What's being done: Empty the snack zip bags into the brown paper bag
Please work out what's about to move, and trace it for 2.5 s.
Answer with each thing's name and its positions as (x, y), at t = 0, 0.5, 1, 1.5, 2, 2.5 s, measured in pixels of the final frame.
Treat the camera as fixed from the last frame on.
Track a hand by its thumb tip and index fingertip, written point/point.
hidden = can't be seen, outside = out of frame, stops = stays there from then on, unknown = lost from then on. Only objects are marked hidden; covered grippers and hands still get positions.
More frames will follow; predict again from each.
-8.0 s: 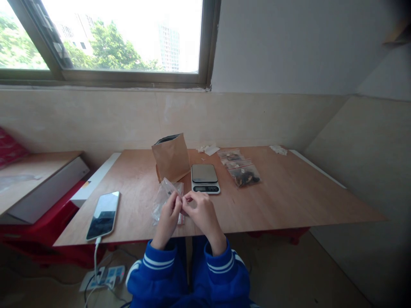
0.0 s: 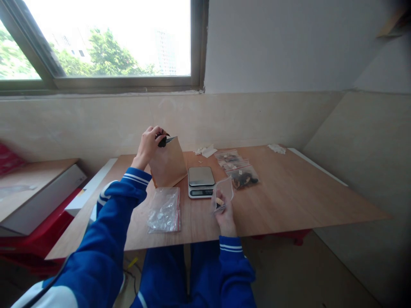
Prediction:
clear zip bag of snacks: (222, 196) (221, 196) (221, 196) (221, 195) (237, 200) (239, 200)
right hand: (219, 193)/(219, 191) (219, 192)/(218, 192) (219, 193)/(218, 191) (218, 194)/(219, 192) (231, 197)/(232, 195) (234, 198)/(234, 195)

